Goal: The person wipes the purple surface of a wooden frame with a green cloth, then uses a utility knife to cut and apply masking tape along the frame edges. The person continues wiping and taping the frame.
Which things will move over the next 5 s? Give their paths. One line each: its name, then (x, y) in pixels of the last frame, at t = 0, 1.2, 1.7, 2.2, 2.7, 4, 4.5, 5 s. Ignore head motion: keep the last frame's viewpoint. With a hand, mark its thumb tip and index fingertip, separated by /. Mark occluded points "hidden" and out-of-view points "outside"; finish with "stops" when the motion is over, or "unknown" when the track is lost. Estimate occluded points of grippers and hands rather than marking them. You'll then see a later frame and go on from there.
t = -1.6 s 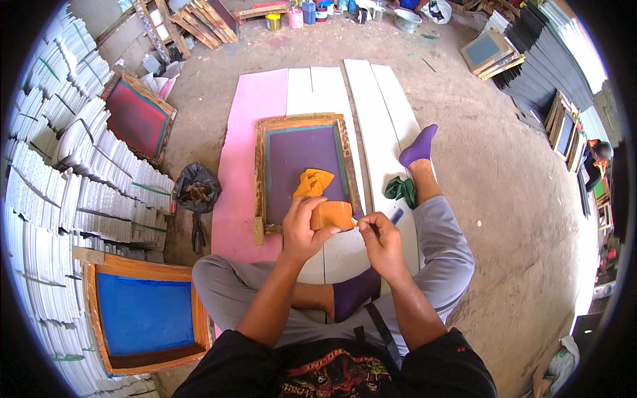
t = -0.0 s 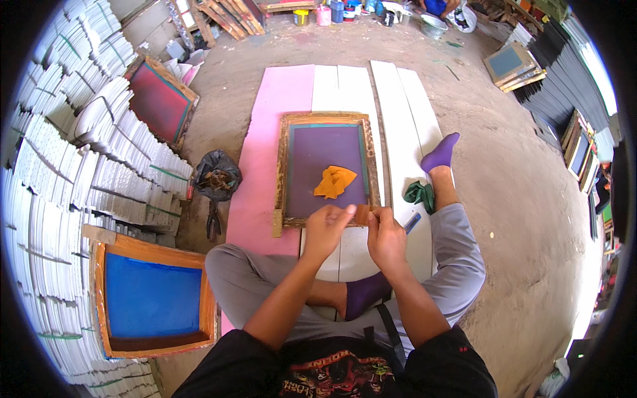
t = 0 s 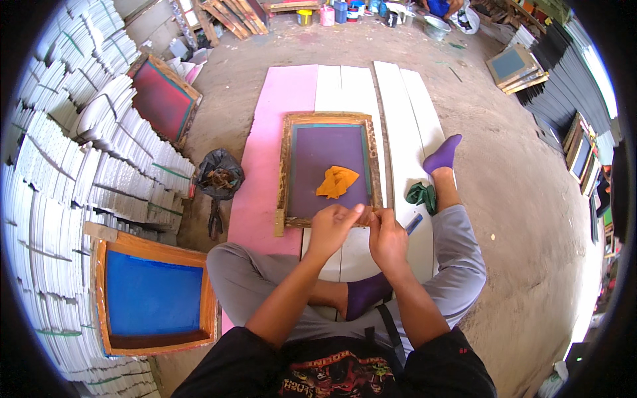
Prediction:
brown tape roll: (363, 215) (352, 233) (348, 249) (342, 238) (363, 224) (396, 209) stops
strip of brown tape: hidden hidden (326, 253) (324, 245) (331, 234) (339, 226) stops
left hand: (357, 207)/(349, 219) (323, 226)/(317, 227) (319, 250)/(314, 255) (314, 241)/(310, 245) (303, 231)/(302, 235) (289, 229)/(283, 226) stops
right hand: (374, 216)/(379, 215) (344, 246)/(353, 223) (344, 264)/(349, 243) (338, 260)/(343, 234) (364, 246)/(364, 221) (399, 234)/(394, 225) (396, 234)/(393, 226) (394, 231)/(391, 223)

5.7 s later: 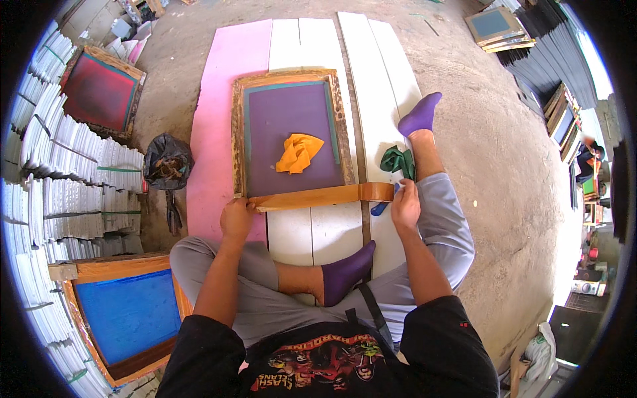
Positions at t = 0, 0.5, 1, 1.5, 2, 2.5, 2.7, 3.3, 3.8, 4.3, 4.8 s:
blue utility knife: (383, 205) (394, 204) (402, 194) (367, 204) (358, 198) (355, 193) (354, 193) (353, 192) (366, 209) (392, 182) (397, 199)
left hand: (252, 205)/(246, 204) (251, 204)/(246, 203) (253, 204)/(247, 204) (251, 203)/(246, 202) (251, 204)/(246, 201) (252, 202)/(247, 203) (252, 202)/(247, 203) (253, 202)/(248, 201) (254, 200)/(249, 199) (249, 197)/(245, 196) (245, 192)/(243, 191)
right hand: (392, 193)/(396, 178) (392, 200)/(397, 190) (401, 192)/(404, 182) (369, 209)/(367, 193) (361, 211)/(362, 191) (358, 208)/(358, 190) (357, 207)/(357, 189) (358, 214)/(357, 191) (372, 223)/(374, 205) (393, 189)/(398, 179) (342, 188)/(342, 178)

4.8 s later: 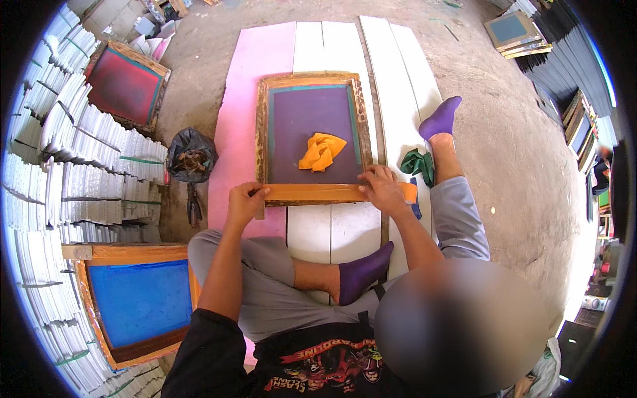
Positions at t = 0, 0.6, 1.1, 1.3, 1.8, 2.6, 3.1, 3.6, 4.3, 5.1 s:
brown tape roll: (406, 193) (406, 193) (406, 193) (406, 193) (406, 193) (406, 193) (389, 198) (408, 143) (412, 145) (412, 145)
strip of brown tape: (316, 192) (301, 187) (314, 183) (317, 182) (316, 182) (316, 179) (345, 189) (360, 132) (336, 162) (315, 193)
left hand: (267, 188)/(264, 187) (261, 177)/(258, 173) (260, 179)/(258, 176) (263, 181)/(262, 179) (264, 182)/(264, 181) (261, 181)/(252, 170) (295, 194)/(286, 188) (309, 138)/(301, 133) (282, 165)/(277, 162) (268, 199)/(267, 193)
right hand: (362, 188)/(363, 178) (335, 193)/(338, 182) (371, 183)/(372, 183) (377, 179)/(378, 178) (377, 176)/(378, 175) (375, 181)/(381, 172) (402, 188)/(406, 184) (412, 132)/(417, 129) (392, 161)/(400, 154) (370, 191)/(370, 187)

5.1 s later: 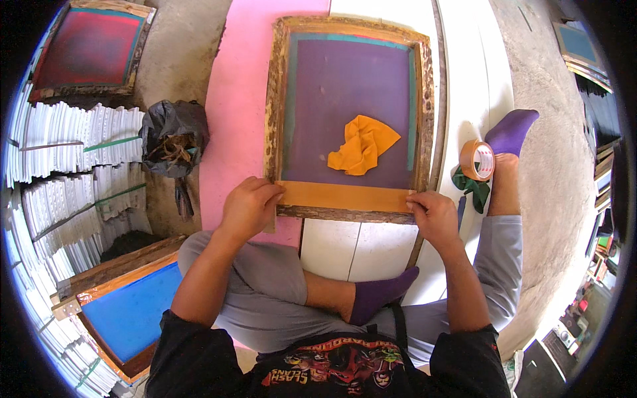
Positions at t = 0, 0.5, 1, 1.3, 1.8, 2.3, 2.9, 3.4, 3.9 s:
strip of brown tape: (344, 197) (352, 186) (347, 197) stops
right hand: (413, 204)/(413, 197) (425, 195)/(423, 188) (417, 206)/(409, 198) (415, 206)/(407, 200) (413, 209)/(407, 202) (410, 208)/(410, 206) stops

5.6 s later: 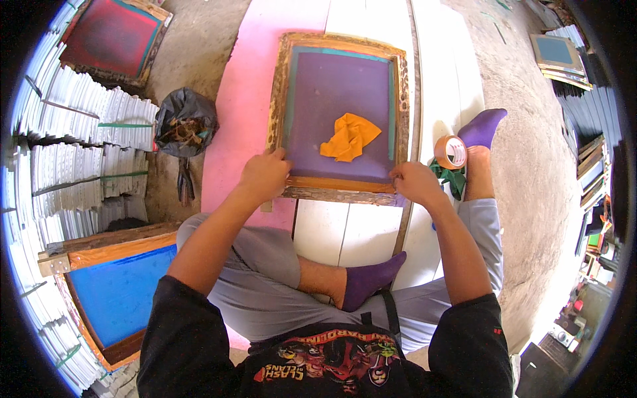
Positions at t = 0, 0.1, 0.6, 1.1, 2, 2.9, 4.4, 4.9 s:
strip of brown tape: (339, 184) (341, 185) (340, 186) (340, 185) (330, 185) (358, 188) (347, 186) (344, 186)
left hand: (287, 179)/(285, 171) (307, 188)/(305, 171) (322, 207)/(326, 182) (319, 205)/(323, 184) (279, 162)/(270, 147) (276, 168)/(270, 171) (280, 172)/(272, 169) (281, 171)/(272, 168)
right hand: (396, 180)/(395, 180) (384, 178)/(381, 177) (380, 175)/(381, 175) (383, 175)/(379, 170) (372, 184)/(373, 185) (309, 187)/(311, 187) (294, 198)/(293, 183) (294, 204)/(290, 186)

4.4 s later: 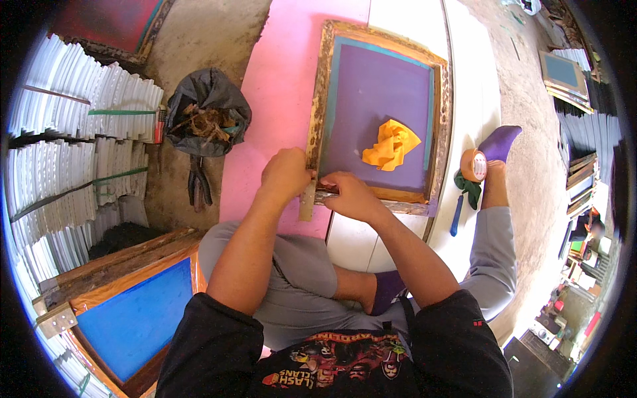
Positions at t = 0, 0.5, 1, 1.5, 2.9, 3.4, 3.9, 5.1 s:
left hand: (312, 174)/(301, 169) (312, 173)/(301, 168) (311, 174)/(300, 168) (310, 173)/(301, 168) (360, 209)/(361, 190) (357, 207)/(354, 196) stops
right hand: (328, 203)/(324, 186) (327, 209)/(320, 189) (330, 186)/(325, 182) (328, 183)/(333, 185) (375, 205)/(372, 192) (401, 208)/(406, 198) (410, 189)/(411, 190) (412, 218)/(418, 201)

